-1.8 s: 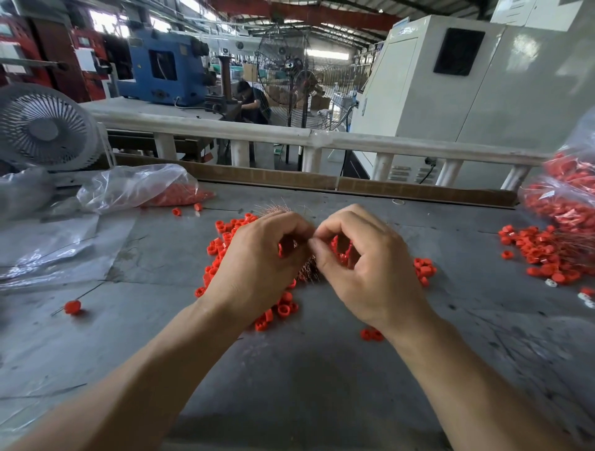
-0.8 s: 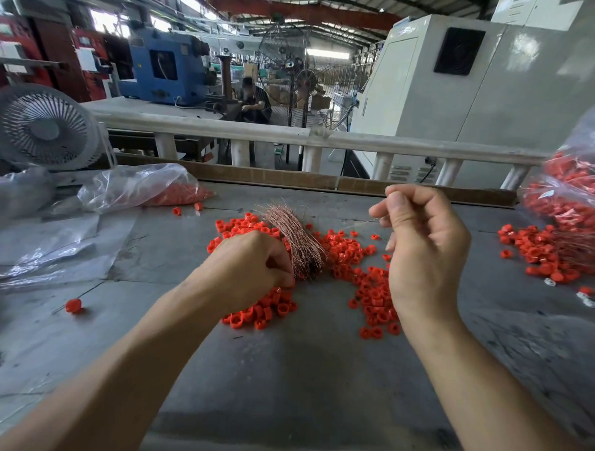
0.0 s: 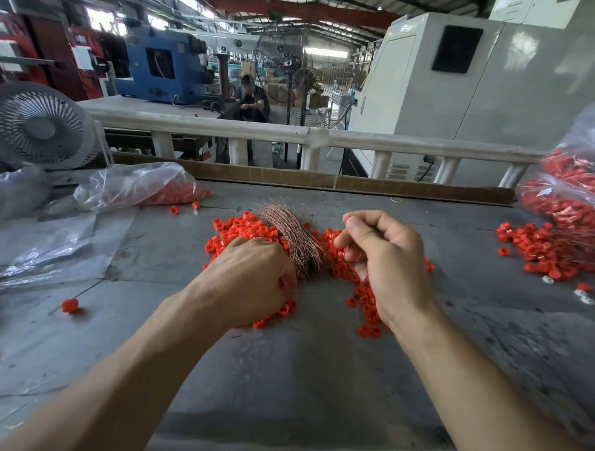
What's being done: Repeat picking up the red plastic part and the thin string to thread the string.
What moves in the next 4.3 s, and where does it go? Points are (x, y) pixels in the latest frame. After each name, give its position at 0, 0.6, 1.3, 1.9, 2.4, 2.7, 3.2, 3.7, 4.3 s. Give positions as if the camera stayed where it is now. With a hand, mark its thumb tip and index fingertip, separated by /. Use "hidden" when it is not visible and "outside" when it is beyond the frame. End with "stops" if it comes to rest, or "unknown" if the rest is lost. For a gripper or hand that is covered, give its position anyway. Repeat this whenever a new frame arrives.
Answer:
thin copper-colored string: (337, 230) (315, 242) (311, 245) (320, 234) stops
red plastic cap: hidden hidden hidden (301, 218) (304, 216) (309, 221) stops
left hand: (295, 282)/(298, 283) (286, 284)/(301, 282) (283, 283)/(301, 278) (296, 226)/(305, 210) (295, 224)/(311, 212) (296, 226)/(314, 217) (297, 225)/(315, 216) (300, 228)/(315, 220) (298, 229)/(314, 221)
right hand: (350, 222)/(343, 225) (328, 238)/(321, 239) (322, 242)/(316, 245) (331, 226)/(328, 220) (324, 226)/(318, 228) stops

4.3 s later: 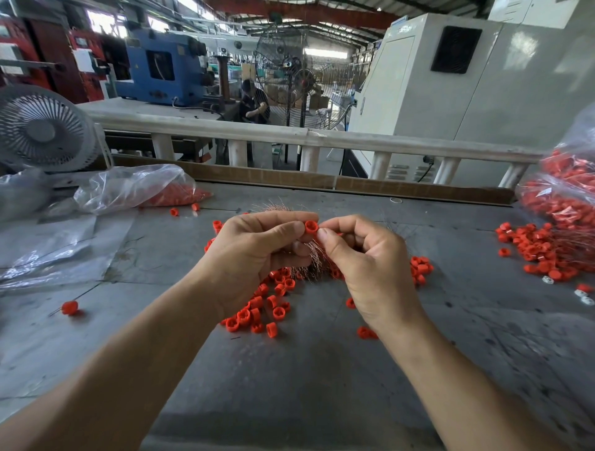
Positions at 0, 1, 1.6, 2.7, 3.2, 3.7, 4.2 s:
thin copper-colored string: (318, 235) (317, 248) (318, 247) (314, 246) (309, 246) (309, 245) (313, 238)
left hand: (298, 231)/(313, 223) (297, 224)/(309, 223) (297, 224)/(310, 223) (309, 240)/(317, 235) (302, 232)/(314, 235) (309, 232)/(319, 238) (310, 230)/(320, 235)
right hand: (321, 231)/(318, 231) (288, 296)/(287, 294) (285, 303)/(284, 302) (320, 242)/(320, 240) (309, 246)/(310, 230) (317, 238)/(321, 237) (324, 230)/(326, 232)

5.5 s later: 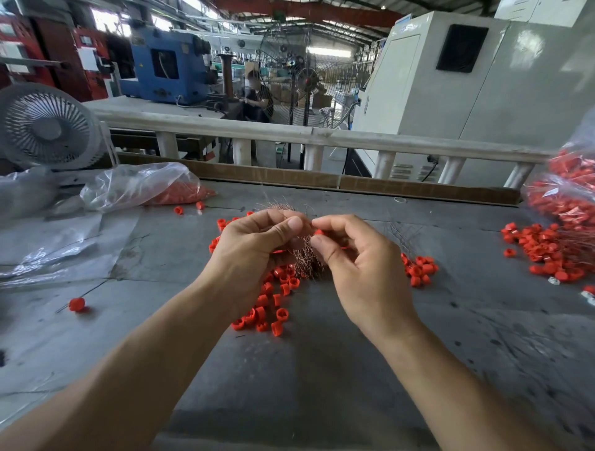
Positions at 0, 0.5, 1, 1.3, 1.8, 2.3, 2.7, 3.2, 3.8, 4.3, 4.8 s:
thin copper-colored string: (308, 229) (294, 227) (280, 215) (362, 210) (398, 242) hidden hidden hidden hidden hidden hidden
red plastic cap: (318, 232) (317, 243) (322, 244) (394, 235) hidden hidden hidden hidden hidden hidden hidden
small red plastic insert: (319, 232) (318, 242) (323, 243) (395, 235) hidden hidden hidden hidden hidden hidden hidden
thin copper-colored string: hidden hidden hidden hidden hidden hidden (317, 250) (312, 236) (314, 237) (316, 238) (376, 216)
left hand: (298, 225)/(303, 226) (281, 218)/(286, 216) (279, 214)/(282, 214) (280, 227)/(289, 227) (281, 243)/(280, 246) (297, 255)/(292, 250) (308, 258)/(314, 252) (308, 247)/(315, 243) (306, 242)/(317, 239) (309, 238)/(317, 234) (334, 288)/(348, 270)
right hand: (316, 238)/(312, 225) (314, 246)/(312, 238) (319, 248)/(317, 236) (389, 237)/(393, 232) (409, 256)/(414, 250) (315, 264)/(325, 258) (322, 250)/(328, 253) (320, 237)/(317, 237) (312, 250)/(307, 236) (311, 249)/(312, 244) (386, 197)/(382, 196)

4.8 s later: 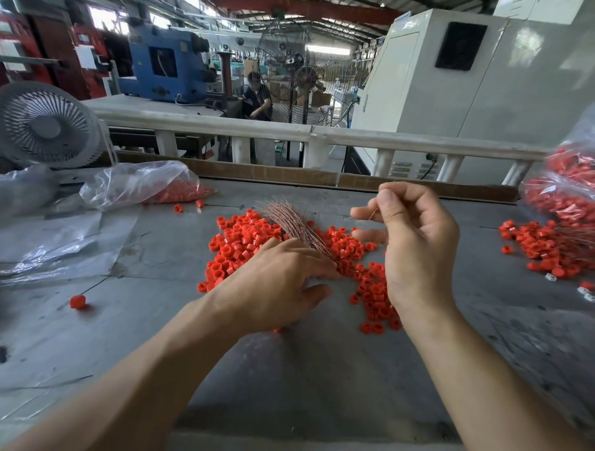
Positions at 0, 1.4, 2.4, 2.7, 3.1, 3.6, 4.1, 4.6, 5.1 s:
thin copper-colored string: (374, 213) (321, 246) (317, 249) (314, 237) (317, 233) (316, 235) (319, 236) stops
red plastic cap: hidden hidden hidden (296, 240) (303, 225) (309, 226) (313, 227) stops
left hand: (333, 285)/(347, 267) (282, 301)/(290, 293) (292, 275)/(285, 266) (298, 251)/(298, 236) (312, 244)/(304, 224) (311, 243)/(314, 221) (308, 238)/(320, 219) (304, 233)/(314, 220) (305, 234)/(319, 224)
right hand: (384, 194)/(380, 193) (332, 246)/(321, 250) (325, 249)/(317, 254) (323, 238)/(315, 243) (327, 227)/(320, 234) (321, 232)/(317, 238) (320, 233)/(319, 243) (324, 230)/(323, 241) (327, 229)/(324, 239)

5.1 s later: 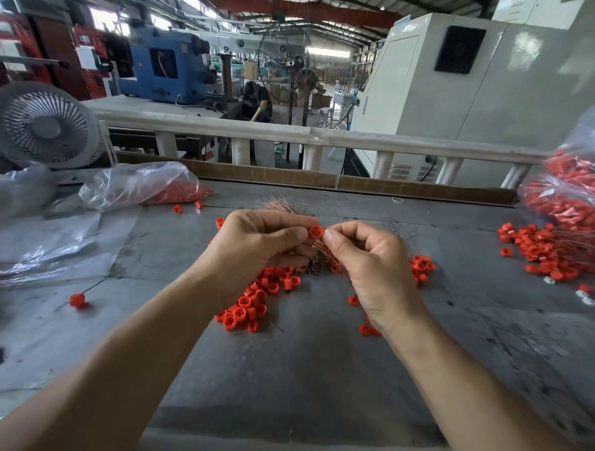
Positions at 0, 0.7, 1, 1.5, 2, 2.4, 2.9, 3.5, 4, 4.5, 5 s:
red plastic cap: (315, 232) (315, 231) (315, 231) (311, 225) (304, 225) (302, 227) (303, 225) (312, 231) stops
small red plastic insert: hidden hidden hidden hidden hidden (353, 302) (345, 269) (334, 223) (318, 228) stops
left hand: (304, 236)/(318, 226) (304, 235)/(316, 225) (304, 237)/(315, 226) (305, 226)/(312, 227) (299, 226)/(304, 228) (301, 228)/(306, 232) (301, 224)/(304, 228) (307, 231)/(310, 234) (310, 234)/(315, 235) (310, 231)/(314, 234) (309, 229)/(313, 234)
right hand: (326, 231)/(324, 241) (325, 230)/(323, 240) (325, 230)/(321, 239) (327, 242)/(310, 232) (322, 246)/(318, 241) (347, 298)/(351, 292) (340, 282)/(344, 281) (337, 228)/(337, 222) (321, 236)/(322, 229) (322, 236)/(319, 233) (311, 239)/(319, 231)

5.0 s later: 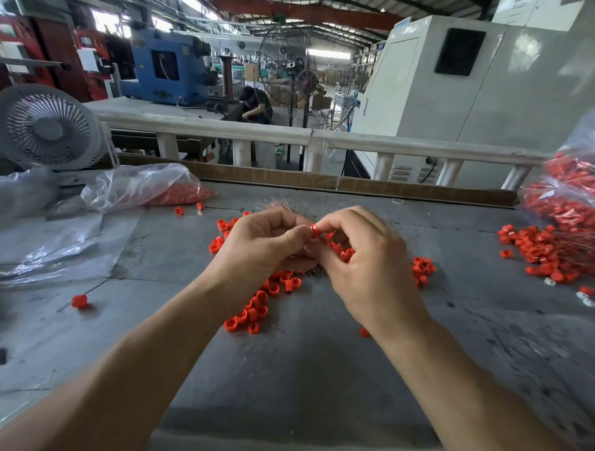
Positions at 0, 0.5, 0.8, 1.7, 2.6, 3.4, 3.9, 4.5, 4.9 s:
thin copper-colored string: (315, 241) (310, 240) (310, 240) (305, 244) (304, 234) (302, 227) (298, 235) (289, 232) (284, 227)
red plastic cap: (313, 232) (314, 231) (313, 230) (307, 235) (310, 223) (313, 231) (304, 239) (305, 249) (307, 256)
small red plastic insert: (315, 228) (314, 229) (314, 229) (308, 233) (311, 222) (314, 230) (305, 239) (306, 249) (308, 255)
left hand: (310, 231)/(313, 236) (306, 227)/(320, 235) (309, 229)/(315, 236) (305, 231)/(318, 241) (302, 219)/(311, 230) (297, 214)/(305, 229) (295, 225)/(295, 239) (278, 218)/(287, 226) (269, 210)/(281, 223)
right hand: (312, 241)/(319, 233) (315, 237)/(321, 233) (313, 238)/(318, 231) (308, 238)/(313, 233) (309, 227)/(315, 226) (306, 230)/(308, 210) (302, 245)/(304, 235) (304, 256)/(300, 246) (303, 263)/(299, 253)

